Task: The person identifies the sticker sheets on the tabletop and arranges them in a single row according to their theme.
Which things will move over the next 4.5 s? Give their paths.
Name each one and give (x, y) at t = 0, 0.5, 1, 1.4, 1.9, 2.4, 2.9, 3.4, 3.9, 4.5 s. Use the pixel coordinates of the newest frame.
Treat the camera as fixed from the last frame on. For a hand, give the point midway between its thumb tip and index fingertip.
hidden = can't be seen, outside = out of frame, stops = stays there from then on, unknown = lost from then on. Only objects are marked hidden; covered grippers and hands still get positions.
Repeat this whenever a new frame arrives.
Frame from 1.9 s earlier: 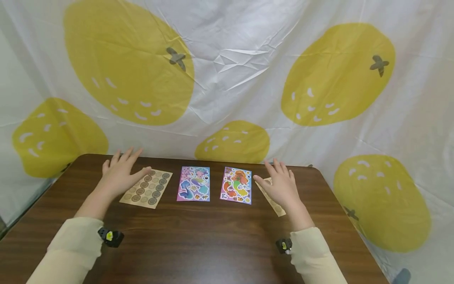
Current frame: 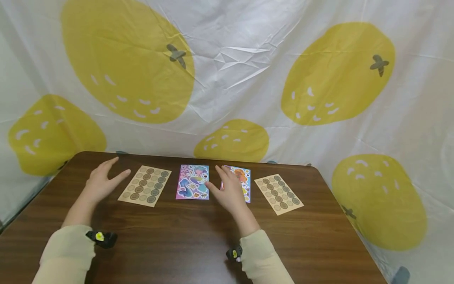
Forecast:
left hand: (132, 162) (133, 165) (135, 169) (137, 172) (140, 174) (142, 175) stops
right hand: (214, 172) (203, 177) (192, 182) (185, 187) (176, 189) (170, 189) stops

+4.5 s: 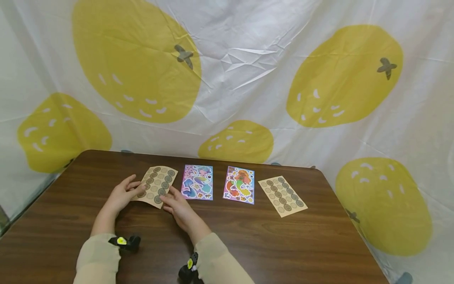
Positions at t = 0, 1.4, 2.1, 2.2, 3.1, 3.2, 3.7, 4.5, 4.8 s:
tan sheet of round stickers: (155, 186) (158, 182) (155, 187) (155, 188) (153, 193) (153, 193) (150, 197) (143, 210) (139, 215)
left hand: (148, 177) (151, 179) (149, 182) (148, 182) (145, 183) (145, 183) (144, 186) (137, 196) (133, 200)
right hand: (172, 189) (172, 188) (174, 189) (174, 189) (177, 190) (178, 190) (176, 192) (171, 201) (168, 204)

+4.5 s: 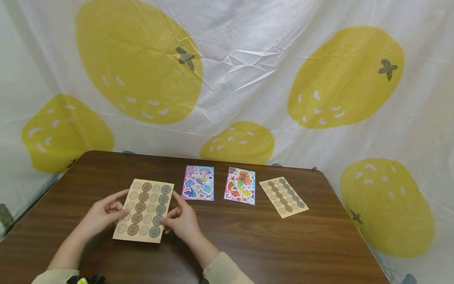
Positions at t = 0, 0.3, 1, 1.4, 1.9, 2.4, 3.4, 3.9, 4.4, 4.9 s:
tan sheet of round stickers: (145, 210) (141, 215) (134, 223) (131, 228) (129, 230) (128, 233) stops
left hand: (139, 196) (135, 200) (129, 207) (126, 211) (126, 214) (126, 215) (128, 218) stops
right hand: (172, 201) (170, 204) (165, 212) (163, 217) (161, 219) (160, 220) (159, 221) stops

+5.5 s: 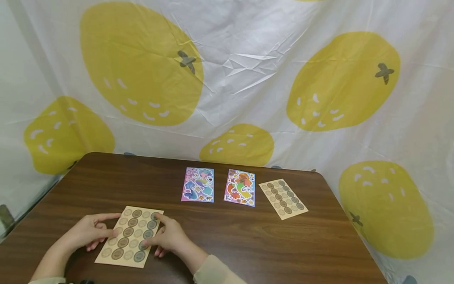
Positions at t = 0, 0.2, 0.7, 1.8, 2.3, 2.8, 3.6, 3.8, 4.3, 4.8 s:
left hand: (129, 219) (129, 218) (129, 216) (131, 206) (137, 203) (145, 202) (161, 200) (167, 198) (185, 196) (202, 198)
right hand: (156, 223) (156, 222) (157, 221) (165, 212) (173, 209) (181, 207) (198, 204) (204, 201) (216, 197) (232, 196)

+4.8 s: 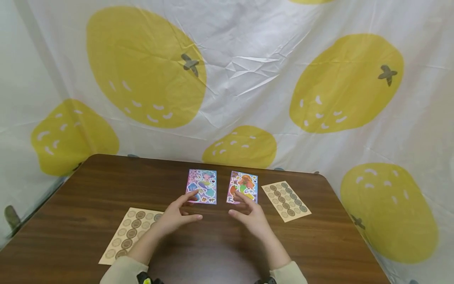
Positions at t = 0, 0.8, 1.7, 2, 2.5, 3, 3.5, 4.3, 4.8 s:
left hand: (205, 199) (224, 199) (245, 205) (251, 206) (263, 206) (269, 205) (272, 200) stops
right hand: (235, 198) (256, 198) (284, 200) (293, 199) (299, 197) (304, 195) unknown

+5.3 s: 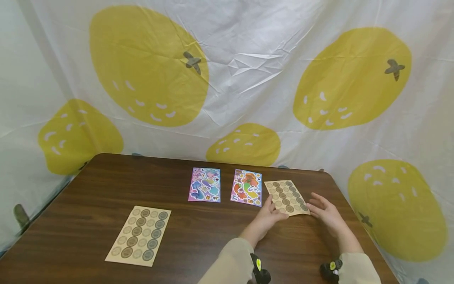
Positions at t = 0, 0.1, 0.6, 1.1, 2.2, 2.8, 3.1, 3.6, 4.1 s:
tan sheet of round stickers: (287, 198) (287, 198) (291, 198) (293, 195) (293, 199) (290, 202) (287, 203) (283, 204) (278, 206)
left hand: (279, 201) (279, 201) (283, 202) (282, 201) (275, 199) (274, 199) (272, 197) (268, 197) (261, 197)
right hand: (307, 195) (307, 195) (305, 197) (301, 197) (306, 200) (304, 203) (301, 204) (299, 201) (294, 203)

